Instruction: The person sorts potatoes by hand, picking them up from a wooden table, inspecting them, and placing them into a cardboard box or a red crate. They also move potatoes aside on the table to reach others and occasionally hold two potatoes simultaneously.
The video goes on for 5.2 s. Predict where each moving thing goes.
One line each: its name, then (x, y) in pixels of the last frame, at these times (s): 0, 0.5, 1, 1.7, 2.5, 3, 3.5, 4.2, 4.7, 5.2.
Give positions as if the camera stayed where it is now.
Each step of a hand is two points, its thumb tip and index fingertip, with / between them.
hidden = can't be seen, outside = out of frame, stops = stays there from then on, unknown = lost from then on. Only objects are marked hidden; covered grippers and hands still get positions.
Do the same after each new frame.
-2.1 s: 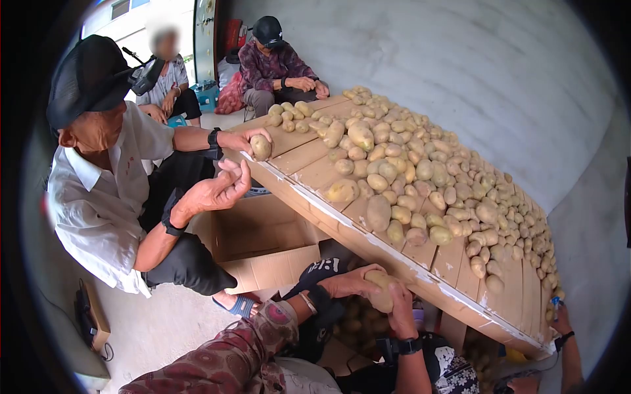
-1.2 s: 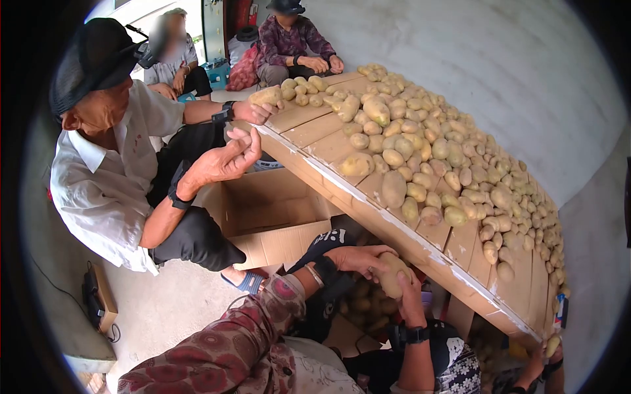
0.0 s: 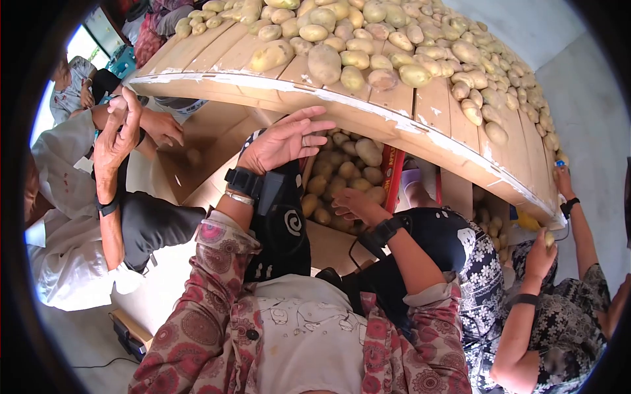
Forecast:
brownish round potato: (383, 79) (383, 79) (383, 79) (384, 95) (388, 148) (359, 145) (345, 146) (305, 133) (330, 148) (350, 161)
yellow-green oblong potato: (352, 79) (352, 79) (352, 79) (352, 79) (352, 79) (352, 79) (352, 79) (370, 78) (413, 157) (427, 163)
left hand: (306, 118)/(324, 110) (310, 121)/(328, 110) (306, 116)/(311, 119) (322, 127)/(332, 123) (368, 155)/(373, 151) (367, 150)/(373, 146) (343, 121)/(365, 146) (299, 100)/(328, 124) (330, 124)/(351, 141) (355, 130)/(369, 151)
right hand: (335, 199)/(333, 198) (359, 154)/(356, 146) (395, 61)/(398, 59) (376, 102)/(389, 82) (401, 128)/(391, 127) (369, 132)/(353, 136) (387, 126)/(384, 117) (363, 85)/(376, 67) (430, 135)/(424, 137) (446, 143)/(437, 141)

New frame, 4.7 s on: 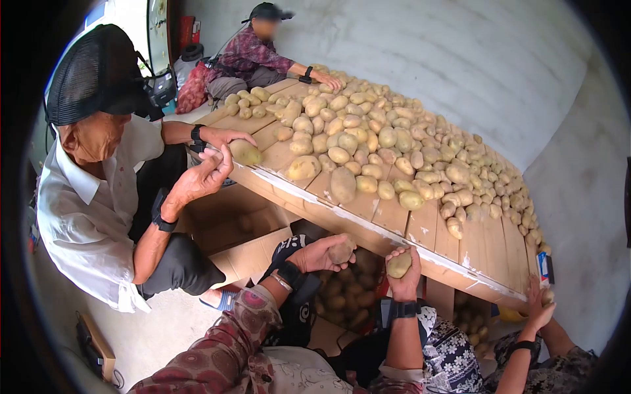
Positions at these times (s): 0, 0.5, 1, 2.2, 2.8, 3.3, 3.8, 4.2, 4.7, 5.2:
brownish round potato: (340, 251) (352, 262) (348, 252) (313, 260) (336, 265) stops
yellow-green oblong potato: (398, 264) (407, 268) (404, 262) (400, 278) (390, 283) (388, 282) (398, 291) (387, 290) (386, 284) (389, 290)
left hand: (343, 234)/(355, 249) (359, 241)/(367, 257) (348, 232)/(360, 251) (311, 245)/(329, 252) (326, 248)/(348, 251) (331, 251)/(350, 251) (333, 253)/(350, 252) stops
right hand: (413, 248)/(408, 249) (423, 253)/(417, 252) (423, 252)/(414, 251) (416, 276)/(407, 267) (423, 281)/(407, 269) (420, 276)/(402, 263) (410, 282)/(401, 269) (408, 279)/(396, 267) (409, 281)/(399, 265) (404, 277)/(392, 269)

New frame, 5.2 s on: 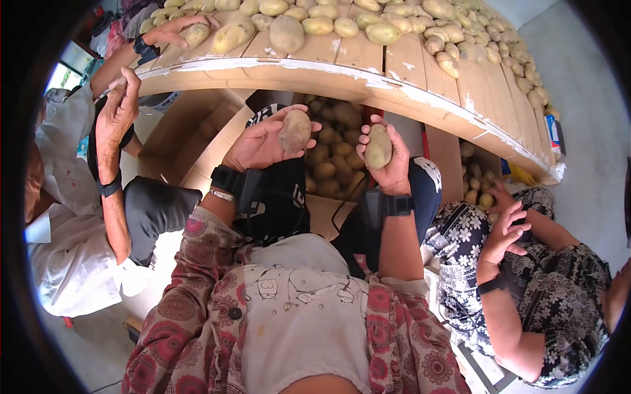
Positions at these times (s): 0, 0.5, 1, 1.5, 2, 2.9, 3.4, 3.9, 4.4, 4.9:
brownish round potato: (295, 130) (283, 128) (261, 126) (262, 128) (266, 128) (263, 127) (263, 129) (265, 132) (273, 131) (272, 130)
yellow-green oblong potato: (378, 146) (377, 138) (380, 146) (376, 147) (360, 139) (372, 146) (376, 149) (376, 140) (381, 141) (382, 136)
left hand: (282, 119)/(308, 107) (270, 109)/(300, 106) (249, 106)/(280, 109) (259, 107)/(285, 111) (257, 100)/(291, 103) (254, 103)/(281, 113) (257, 106)/(281, 117) (259, 107)/(283, 117) (265, 106)/(288, 118) (265, 106)/(288, 117)
right hand: (393, 125)/(375, 117) (395, 124)/(383, 115) (398, 124)/(378, 121) (394, 124)/(376, 123) (379, 125)/(371, 120) (391, 120)/(375, 125) (394, 124)/(373, 128) (396, 129)/(384, 126) (403, 122)/(383, 114) (397, 124)/(374, 120)

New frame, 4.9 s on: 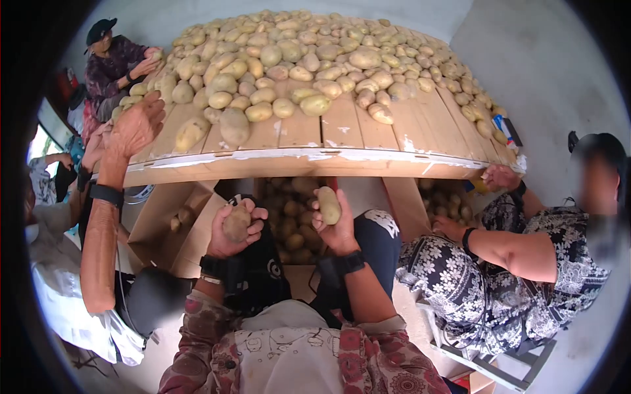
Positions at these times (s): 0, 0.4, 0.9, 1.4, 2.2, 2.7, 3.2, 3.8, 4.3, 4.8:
brownish round potato: (237, 223) (233, 227) (234, 226) (235, 228) (251, 216) (236, 220) (246, 218) (251, 215) (247, 213) (257, 212)
yellow-green oblong potato: (328, 205) (332, 207) (329, 204) (330, 210) (333, 208) (337, 209) (330, 209) (349, 103) stops
left hand: (227, 204)/(247, 210) (227, 205)/(247, 210) (228, 204)/(248, 210) (231, 204)/(248, 214) (244, 219)/(258, 198) (218, 208)/(249, 209) (233, 211)/(254, 201) (243, 218)/(258, 198) (232, 197)/(259, 201) (240, 200)/(265, 203)
right hand: (339, 191)/(319, 193) (335, 194)/(334, 188) (336, 190)/(322, 189) (330, 196)/(319, 194) (338, 191)/(330, 192) (345, 194)/(334, 193) (342, 199)/(328, 198) (351, 160)/(345, 151) (327, 200)/(321, 197) (323, 205)/(319, 202)

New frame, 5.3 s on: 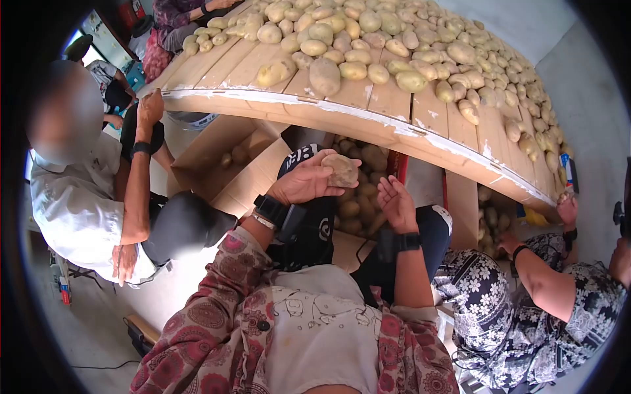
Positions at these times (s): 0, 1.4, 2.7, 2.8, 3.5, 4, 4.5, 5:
brownish round potato: (340, 170) (448, 119) (433, 106) stops
rounded yellow potato: hidden hidden hidden hidden hidden (340, 195) (353, 194) (323, 163)
left hand: (329, 164)/(345, 151) (329, 158)/(350, 150) (273, 143)/(296, 130) (271, 146)/(294, 131) (275, 144)/(300, 131) (285, 146)/(311, 133) (291, 150)/(315, 137) (311, 138)/(340, 155)
right hand: (395, 182)/(391, 178) (452, 122)/(448, 118) (343, 204)/(344, 198) (339, 212)/(339, 207) (346, 228)/(343, 220) (342, 176)/(337, 176) (363, 172)/(355, 175) (342, 137)/(335, 133)

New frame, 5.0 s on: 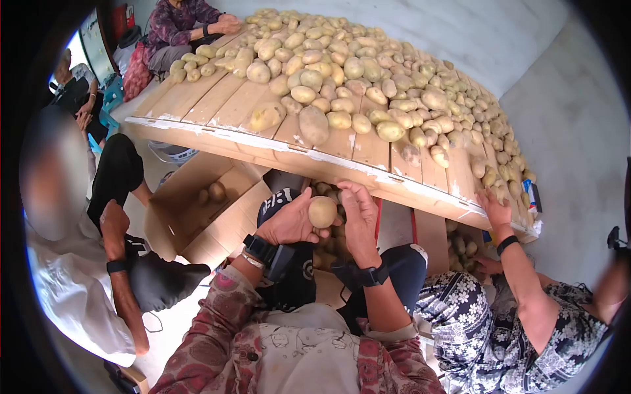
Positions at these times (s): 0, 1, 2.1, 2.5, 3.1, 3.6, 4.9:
rounded yellow potato: (322, 212) (375, 129) hidden hidden hidden hidden hidden
large flat oval potato: hidden hidden (344, 245) (344, 232) (354, 221) (342, 213) (322, 212)
left hand: (311, 188)/(338, 204) (303, 194)/(323, 193) (295, 193)/(317, 190) (293, 190)/(315, 188) (304, 193)/(324, 192) (320, 199)/(341, 209) (300, 192)/(323, 215)
right hand: (348, 191)/(340, 186) (397, 137)/(381, 130) (344, 239)/(345, 241) (339, 244)/(339, 242) (360, 219)/(353, 208) (363, 194)/(357, 194) (341, 197)/(324, 195)

